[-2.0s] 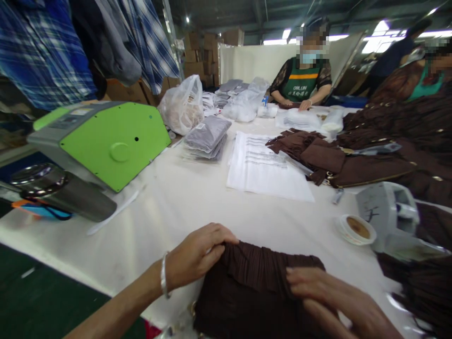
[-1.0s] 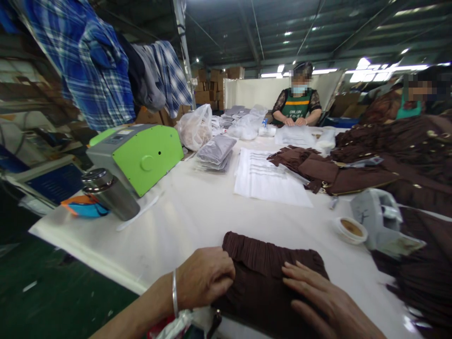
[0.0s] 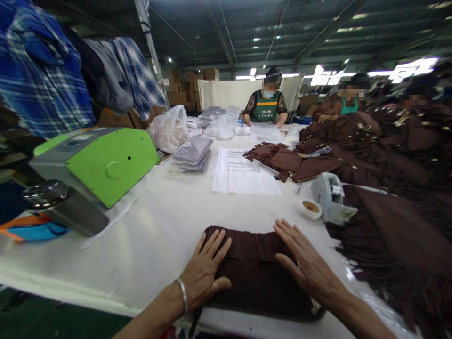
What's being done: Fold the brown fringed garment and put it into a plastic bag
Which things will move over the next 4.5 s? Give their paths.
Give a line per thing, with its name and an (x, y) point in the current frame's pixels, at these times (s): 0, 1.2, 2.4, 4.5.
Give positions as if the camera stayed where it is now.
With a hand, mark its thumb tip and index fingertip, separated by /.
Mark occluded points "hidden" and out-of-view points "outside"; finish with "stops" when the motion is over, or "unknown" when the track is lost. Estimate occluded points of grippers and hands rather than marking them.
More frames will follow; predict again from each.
left hand: (230, 285)/(230, 240) (239, 276)/(243, 239) (232, 212)/(233, 193) (225, 204)/(229, 198)
right hand: (279, 254)/(273, 229) (263, 263)/(261, 229) (289, 197)/(291, 195) (247, 187)/(244, 192)

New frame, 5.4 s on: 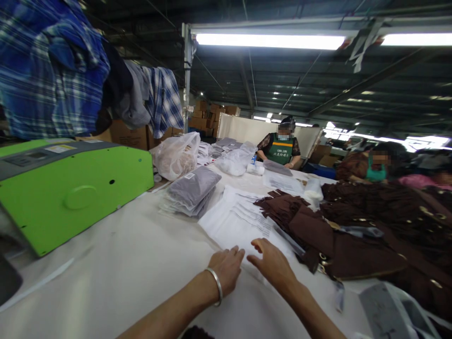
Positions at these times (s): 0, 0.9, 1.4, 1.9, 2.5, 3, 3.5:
translucent plastic bag with printed text: (247, 229) (246, 226) (246, 229) (245, 234) (247, 235) (254, 246) (260, 252)
left hand: (235, 271)/(244, 255) (245, 248)/(247, 246) (240, 250)/(240, 248) (259, 274)/(252, 262) (253, 261)/(252, 262) (204, 246)/(209, 245) (217, 247)/(214, 246)
right hand: (253, 256)/(252, 248) (255, 253)/(258, 256) (264, 266)/(265, 263) (265, 269)/(264, 271) (263, 270)/(261, 273) (301, 306)/(294, 301) (319, 305)/(329, 300)

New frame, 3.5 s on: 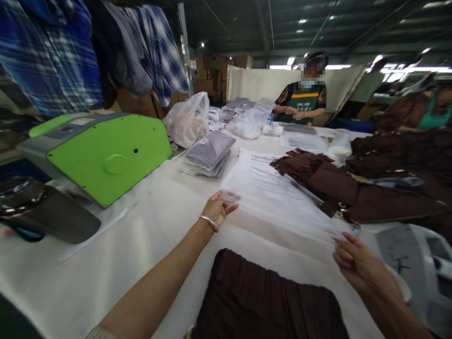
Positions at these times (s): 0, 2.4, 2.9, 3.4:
brown fringed garment: (268, 306) hidden hidden (286, 331)
translucent plastic bag with printed text: (279, 196) hidden hidden (289, 310)

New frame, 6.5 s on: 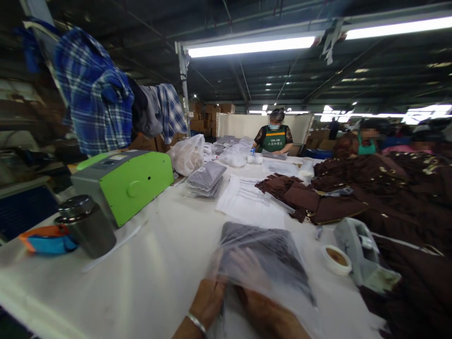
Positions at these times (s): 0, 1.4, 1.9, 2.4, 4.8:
brown fringed garment: (263, 264) (264, 253) (267, 255) (269, 257) (259, 249)
translucent plastic bag with printed text: (261, 264) (265, 265) (265, 269) (270, 261) (255, 257)
left hand: (223, 272)/(226, 257) (236, 323)/(242, 286) (258, 301)/(259, 275) (242, 269)/(252, 256) (205, 237)/(206, 242)
right hand: (235, 279)/(223, 267) (300, 286)/(284, 265) unknown

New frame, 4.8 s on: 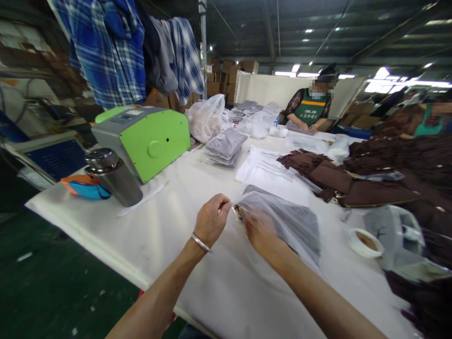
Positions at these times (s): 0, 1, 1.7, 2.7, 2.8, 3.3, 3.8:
brown fringed garment: (281, 221) (283, 224) (289, 226) (293, 233) (293, 233) (296, 234) (299, 235)
translucent plastic bag with printed text: (279, 228) (282, 227) (289, 224) (294, 234) stops
left hand: (229, 203)/(230, 208) (233, 202)/(234, 202) (248, 209)/(244, 213) (236, 235)/(232, 237) (241, 244)/(238, 249) (249, 254)/(248, 256) (252, 248)/(248, 245)
right hand: (244, 221)/(236, 211) (260, 225)/(246, 211) (295, 240)/(283, 227) (274, 289)/(259, 267) (274, 285)/(265, 255) (273, 311)/(261, 285) (287, 306)/(280, 291)

